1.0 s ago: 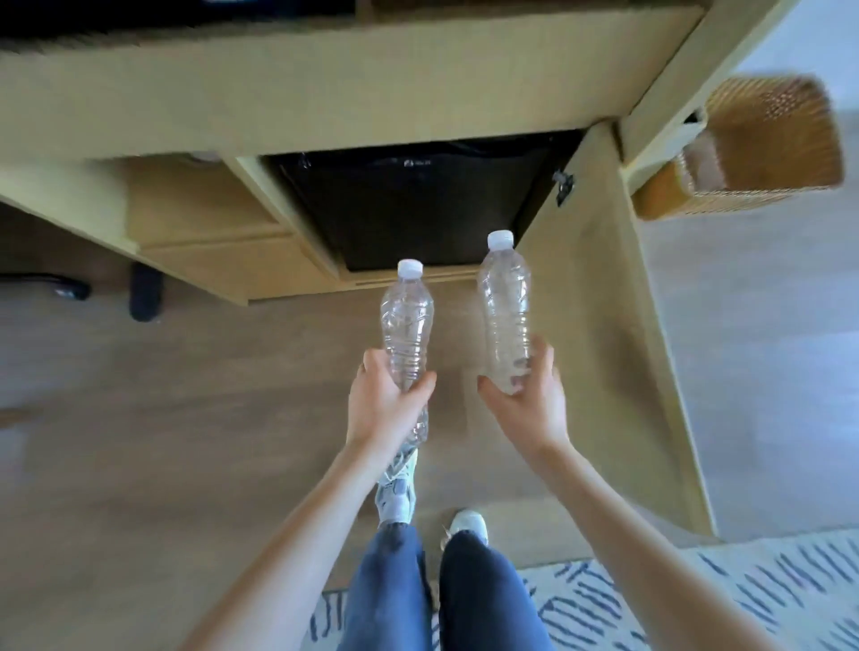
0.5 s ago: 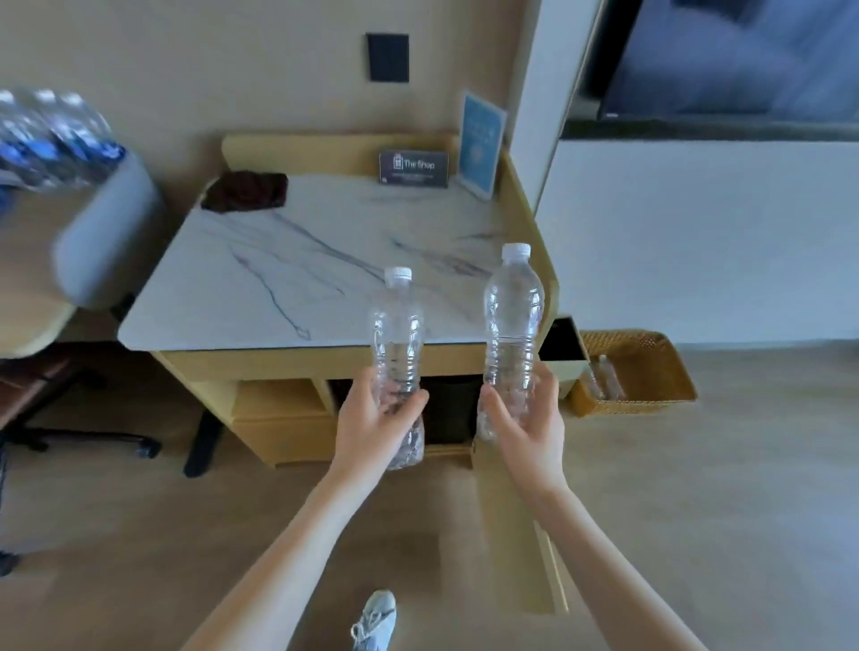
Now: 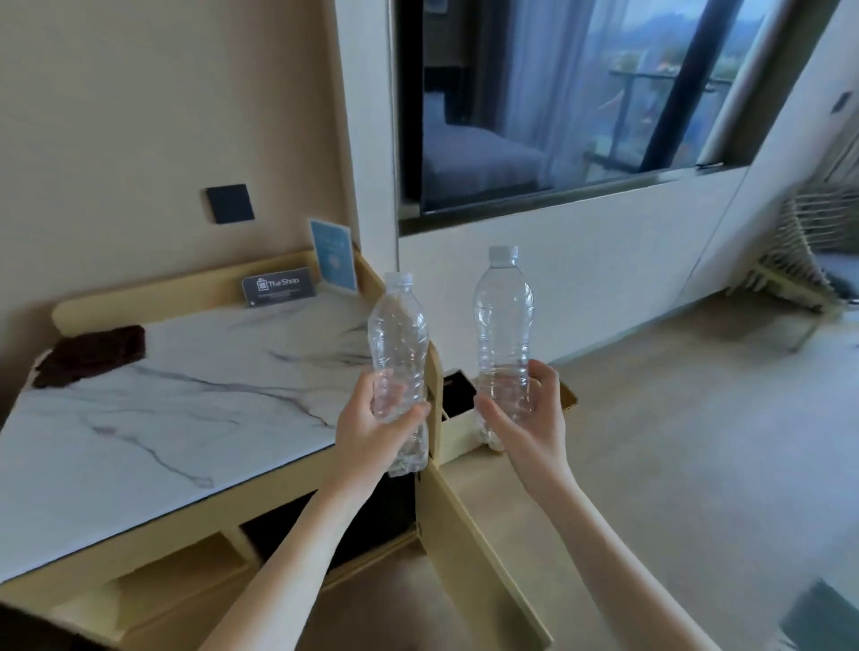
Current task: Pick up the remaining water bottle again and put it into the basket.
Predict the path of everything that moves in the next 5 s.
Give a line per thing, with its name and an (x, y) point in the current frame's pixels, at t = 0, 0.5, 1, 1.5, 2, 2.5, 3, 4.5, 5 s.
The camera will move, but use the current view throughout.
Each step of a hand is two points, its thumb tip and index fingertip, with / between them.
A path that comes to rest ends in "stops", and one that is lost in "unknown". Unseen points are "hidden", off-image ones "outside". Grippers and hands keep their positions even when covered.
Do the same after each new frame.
clear plastic water bottle: (400, 372) (556, 399) outside outside outside outside (728, 286) (536, 365) (522, 396)
clear plastic water bottle: (503, 349) (672, 445) outside outside outside outside (750, 263) (552, 359) (533, 387)
left hand: (429, 403)/(404, 374) (572, 447)/(562, 406) outside outside outside outside (747, 295)/(728, 287) (547, 369)/(538, 366) (532, 395)/(518, 399)
right hand: (478, 398)/(514, 363) (613, 484)/(681, 458) outside outside outside outside (761, 283)/(755, 270) (557, 370)/(556, 364) (536, 396)/(536, 390)

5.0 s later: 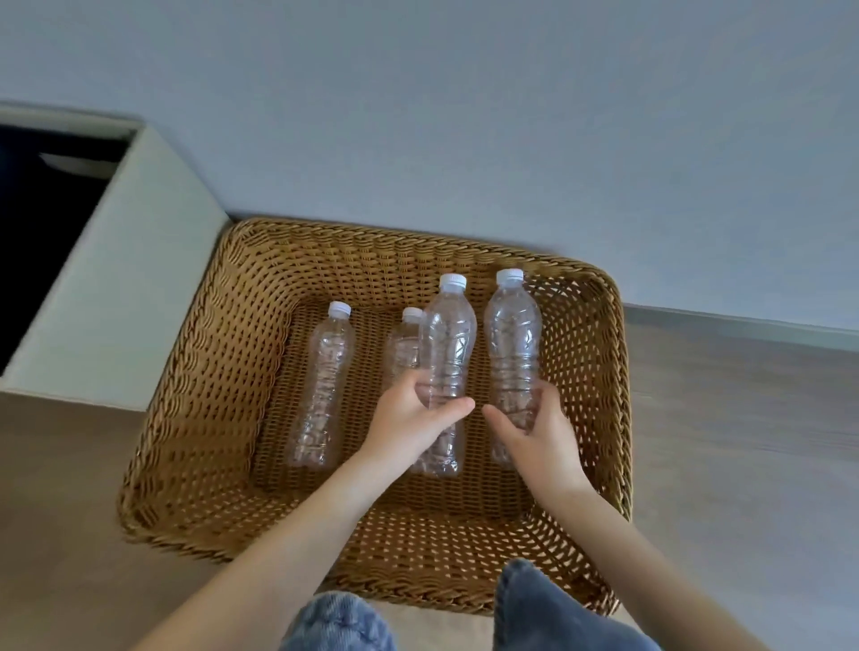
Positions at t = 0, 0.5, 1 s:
clear plastic water bottle: (513, 366) (508, 381) (490, 387)
left hand: (472, 399)/(434, 370) (457, 404)/(417, 382) (460, 410)/(419, 394)
right hand: (485, 410)/(523, 379) (487, 408)/(515, 403) (470, 416)/(505, 407)

